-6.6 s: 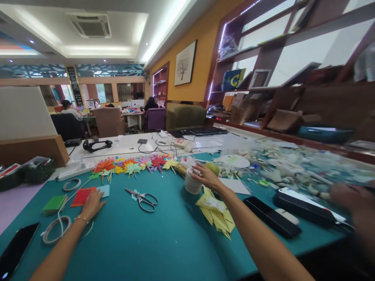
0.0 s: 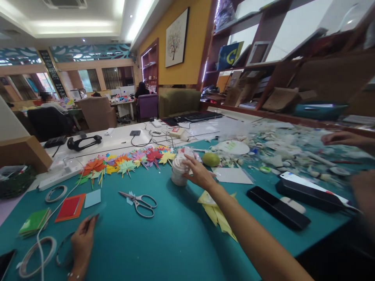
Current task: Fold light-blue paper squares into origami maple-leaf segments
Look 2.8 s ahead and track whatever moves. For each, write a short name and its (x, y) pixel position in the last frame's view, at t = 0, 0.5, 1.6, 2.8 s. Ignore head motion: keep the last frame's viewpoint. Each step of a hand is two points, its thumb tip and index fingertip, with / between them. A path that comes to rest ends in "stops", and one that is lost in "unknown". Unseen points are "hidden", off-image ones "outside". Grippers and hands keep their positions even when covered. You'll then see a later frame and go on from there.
white lidded travel cup: (180, 169) (182, 169) (182, 167) (171, 168)
flat light-blue paper square: (96, 214) (96, 212) (100, 211) (126, 229)
left hand: (93, 217)/(93, 217) (94, 217)/(94, 218) (97, 216)/(98, 213) (112, 221)/(116, 222)
right hand: (183, 173)/(180, 162) (178, 176)/(192, 159) (177, 173)/(190, 158) (129, 219)/(137, 227)

